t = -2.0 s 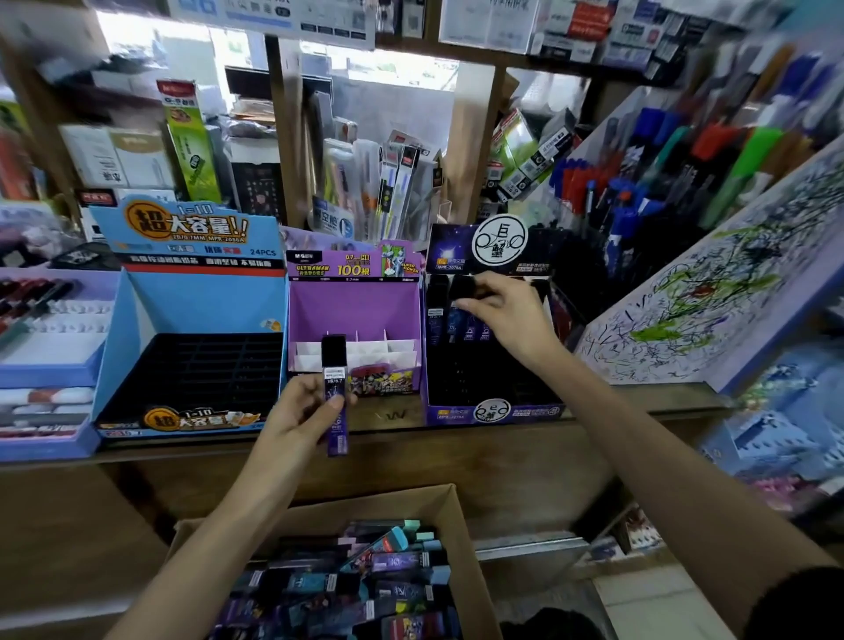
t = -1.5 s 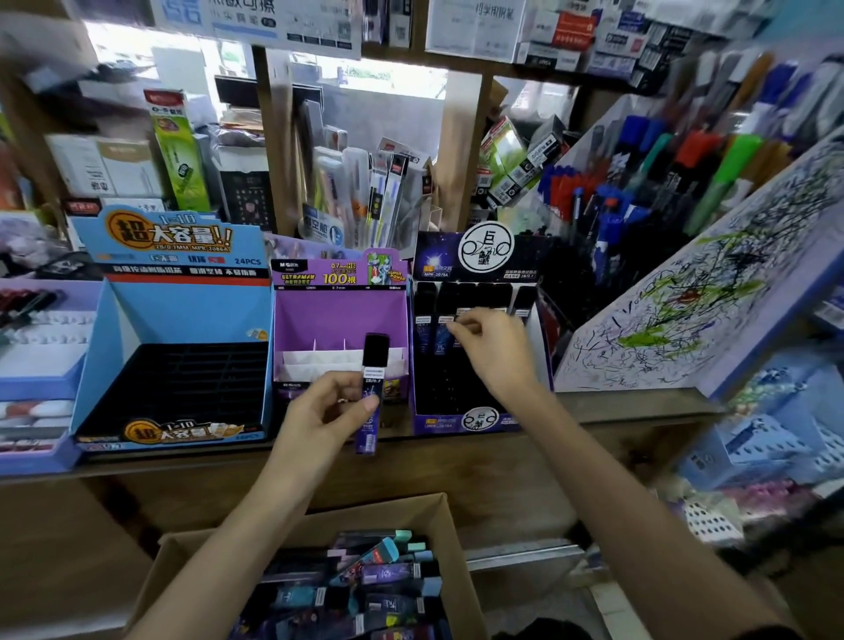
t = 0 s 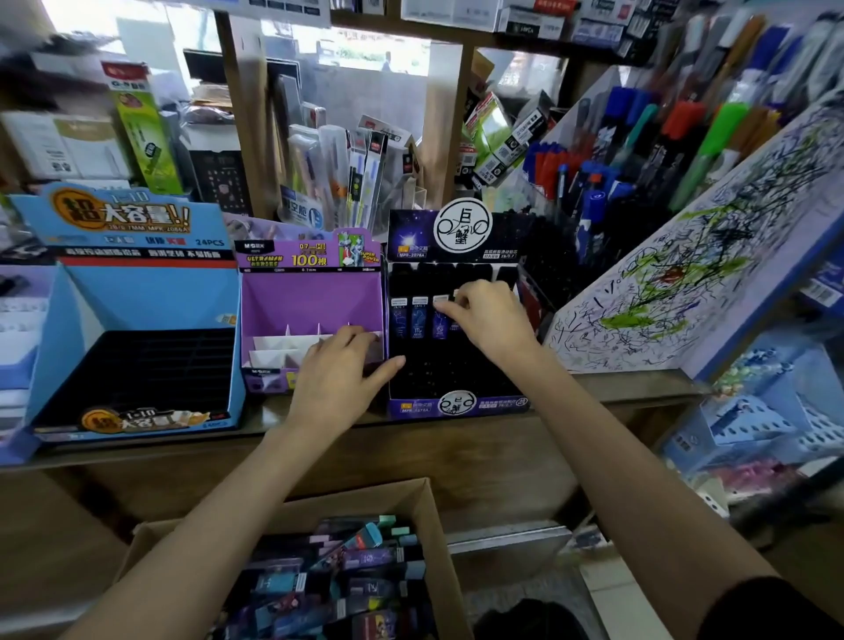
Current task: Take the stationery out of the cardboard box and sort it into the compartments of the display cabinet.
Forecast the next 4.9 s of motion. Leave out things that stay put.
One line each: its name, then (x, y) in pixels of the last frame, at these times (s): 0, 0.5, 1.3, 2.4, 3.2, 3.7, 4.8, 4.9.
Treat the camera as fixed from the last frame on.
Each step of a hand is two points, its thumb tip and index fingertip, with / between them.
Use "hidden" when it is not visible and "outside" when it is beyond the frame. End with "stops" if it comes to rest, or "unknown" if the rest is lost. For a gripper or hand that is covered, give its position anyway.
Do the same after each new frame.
pink-purple lead case with black cap: hidden outside outside (339, 598) (336, 556) (338, 498) (461, 312) (461, 312)
blue Ultraman lead case with red label: hidden hidden hidden (290, 557) (318, 534) (297, 480) (292, 403) (297, 404)
left hand: (398, 352)/(372, 332) (278, 612)/(278, 581) outside (302, 568)/(316, 542) (311, 576)/(327, 552) (287, 500)/(307, 488) (281, 421)/(294, 418) (286, 422)/(299, 420)
right hand: (435, 301)/(461, 318) (375, 576)/(366, 563) outside (327, 636)/(318, 618) (322, 537)/(329, 505) (334, 478)/(342, 471) (464, 299)/(468, 293) (463, 299)/(470, 298)

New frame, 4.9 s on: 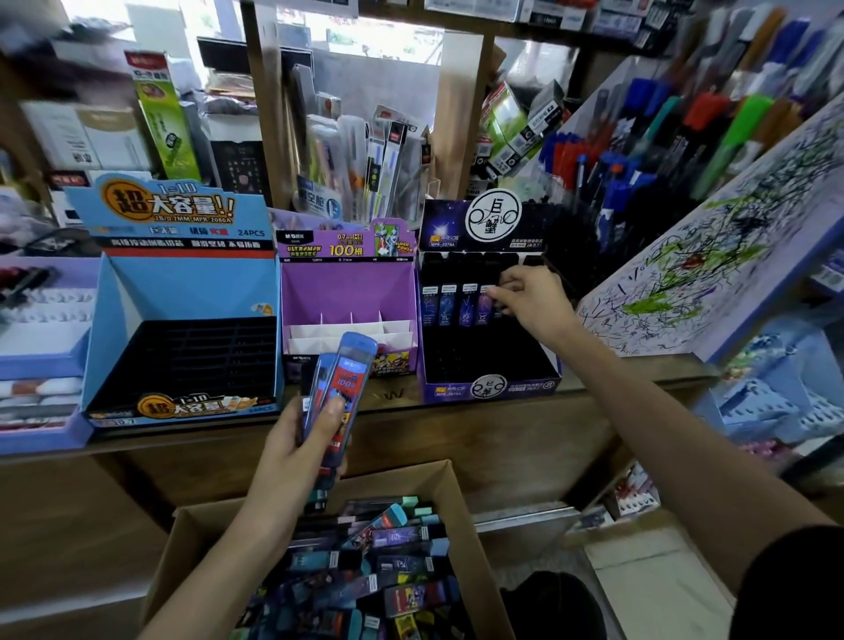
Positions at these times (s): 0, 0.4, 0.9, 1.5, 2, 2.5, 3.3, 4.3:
blue Ultraman lead case with red label: (347, 389) (380, 383) (338, 296) (304, 299) (279, 305) hidden hidden hidden
blue Ultraman lead case with red label: (320, 393) (353, 388) (246, 401) (222, 411) (248, 390) (306, 262) (303, 300) (302, 303)
dark violet lead case with black cap: hidden hidden hidden hidden (226, 414) (229, 401) (226, 406) (515, 281)
left hand: (339, 406)/(345, 404) (375, 400)/(378, 397) (235, 384)/(265, 398) (209, 399)/(236, 416) (236, 376)/(259, 391) (215, 382)/(238, 399) (216, 395)/(243, 402) (369, 372)/(383, 383)
right hand: (488, 289)/(494, 287) (419, 342)/(412, 357) (356, 269)/(359, 267) (303, 296)/(308, 288) (255, 348)/(253, 353) (324, 228)/(322, 226) (315, 293)/(326, 285) (527, 246)/(531, 244)

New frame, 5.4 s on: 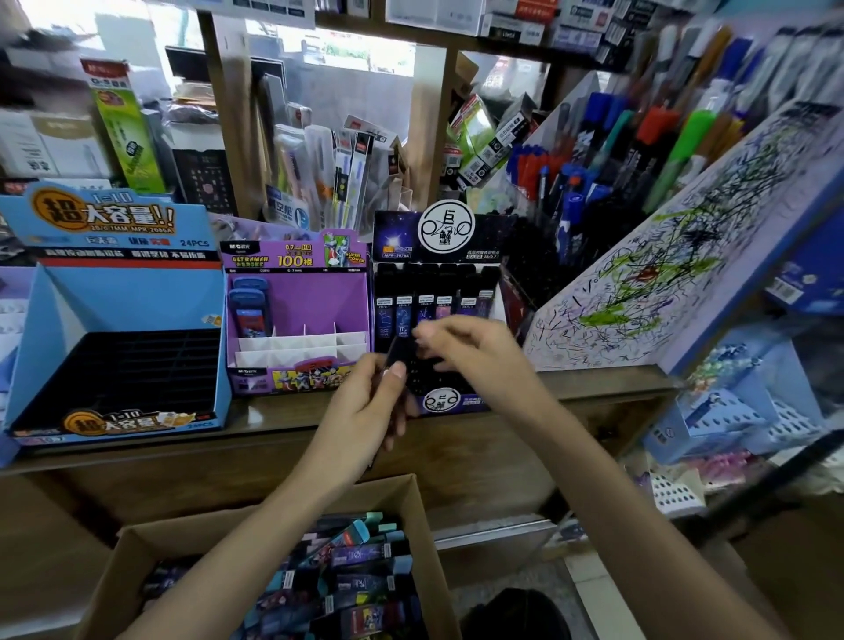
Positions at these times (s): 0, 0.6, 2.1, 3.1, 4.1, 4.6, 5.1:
dark reddish lead case with black cap: (393, 369) (495, 298) (485, 312) stops
bright purple lead case with black cap: hidden hidden hidden hidden hidden (366, 544) (344, 529)
teal Ultraman lead case: hidden hidden (292, 591) (292, 591) (292, 591) (292, 591) (265, 599)
left hand: (401, 364)/(409, 373) (447, 411)/(448, 357) (289, 600)/(292, 572) (280, 630)/(272, 574) (277, 619)/(269, 590) (253, 590)/(240, 561) (263, 597)/(267, 591)
right hand: (417, 328)/(409, 340) (507, 270)/(502, 257) (392, 539)/(383, 525) (339, 630)/(351, 560) outside/(344, 614) (348, 565)/(353, 572) (325, 541)/(328, 549)

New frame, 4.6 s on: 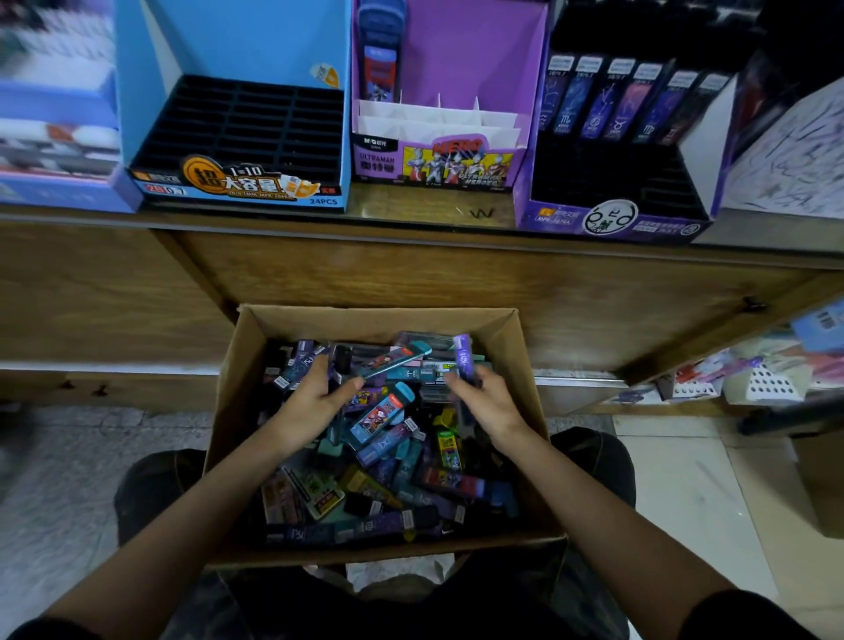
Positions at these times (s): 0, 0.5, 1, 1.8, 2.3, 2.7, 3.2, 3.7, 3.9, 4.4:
navy galaxy lead case with black cap: hidden (461, 398) (448, 402) (442, 398) (473, 352) (457, 354) (434, 372) (480, 322) (521, 287) (623, 25)
bright purple lead case with black cap: (464, 363) (448, 344) (416, 331) (391, 368) (391, 376) (377, 353) (367, 342) (407, 343) (433, 340) (446, 163)
teal Ultraman lead case: (393, 360) (405, 382) (384, 390) (350, 347) (378, 360) (362, 330) (351, 323) (391, 322) (416, 317) (412, 149)
teal galaxy lead case with black cap: hidden hidden hidden hidden hidden hidden (332, 319) (373, 321) (398, 307) (389, 142)
left hand: (362, 378)/(345, 354) (373, 385)/(372, 382) (391, 355)/(411, 381) (381, 332)/(372, 338) (412, 367)/(416, 356) (397, 345)/(392, 335) (391, 341)/(379, 324) (428, 350)/(412, 330) (445, 343)/(436, 323) (462, 160)/(448, 145)
right hand: (445, 376)/(450, 383) (429, 352)/(432, 359) (399, 343)/(400, 354) (400, 379)/(392, 374) (425, 319)/(435, 337) (451, 324)/(432, 322) (417, 356)/(418, 340) (511, 308)/(523, 318) (555, 247)/(557, 241) (618, 7)/outside

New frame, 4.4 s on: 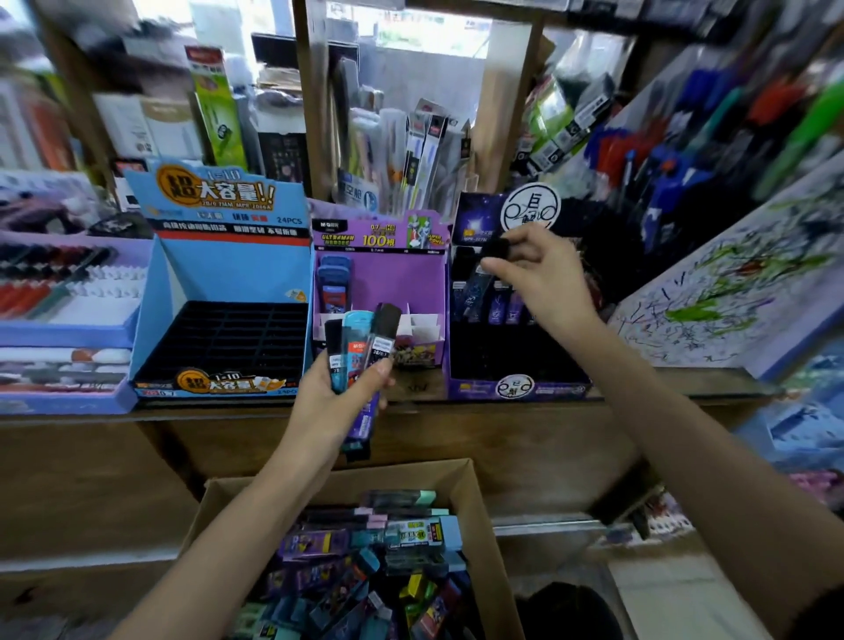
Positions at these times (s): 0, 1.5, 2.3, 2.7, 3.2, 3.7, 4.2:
navy galaxy lead case with black cap: (481, 280) (460, 299) stops
bright purple lead case with black cap: (373, 372) (397, 369) (483, 297) stops
teal Ultraman lead case: (355, 354) (377, 353) (371, 372) (382, 376) (379, 377) (378, 288) (368, 288)
teal galaxy lead case with black cap: (335, 356) (357, 352) (348, 353) (360, 356) (355, 360) (290, 385) (253, 392)
bright blue lead case with black cap: hidden hidden hidden hidden hidden (288, 447) (251, 452)
left hand: (386, 367)/(380, 351) (386, 349)/(399, 348) (375, 344)/(386, 339) (387, 348)/(397, 343) (381, 349)/(396, 336) (293, 343)/(316, 354) (258, 355)/(280, 359)
right hand: (482, 263)/(499, 248) (406, 332)/(404, 333) (485, 280)/(488, 265) (486, 286)/(492, 283) (429, 311)/(421, 328) (402, 261)/(400, 267) (376, 278)/(375, 275)

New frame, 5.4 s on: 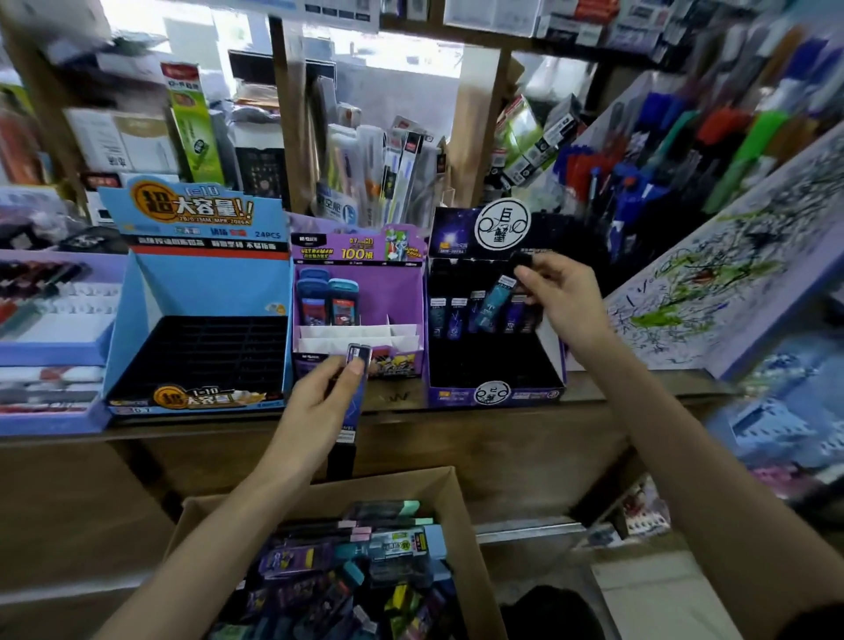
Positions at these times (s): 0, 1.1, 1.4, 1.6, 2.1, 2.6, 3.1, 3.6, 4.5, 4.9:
teal galaxy lead case with black cap: (498, 296) (478, 314) stops
bright blue lead case with black cap: (351, 406) (454, 317) (515, 314) (534, 290) (502, 316) stops
teal and purple Ultraman lead cases: hidden hidden hidden hidden hidden hidden (331, 603) (331, 603) (336, 631) (292, 625)
blue-capped red Ultraman lead case: hidden hidden hidden hidden hidden hidden hidden (389, 594) (385, 611) (356, 629)
left hand: (360, 360)/(376, 369) (413, 350)/(414, 341) (486, 355)/(482, 337) (477, 381)/(458, 334) (466, 392)/(468, 362) (415, 456)/(424, 434) outside/(305, 626) (329, 630)/(320, 581) outside outside/(307, 639)
right hand: (518, 272)/(514, 271) (516, 290)/(493, 314) (529, 288)/(532, 302) (540, 273)/(544, 283) (501, 301)/(507, 315) (515, 311)/(517, 307) (411, 601)/(414, 588) outside/(372, 600) outside/(398, 618) (356, 624)/(362, 624)

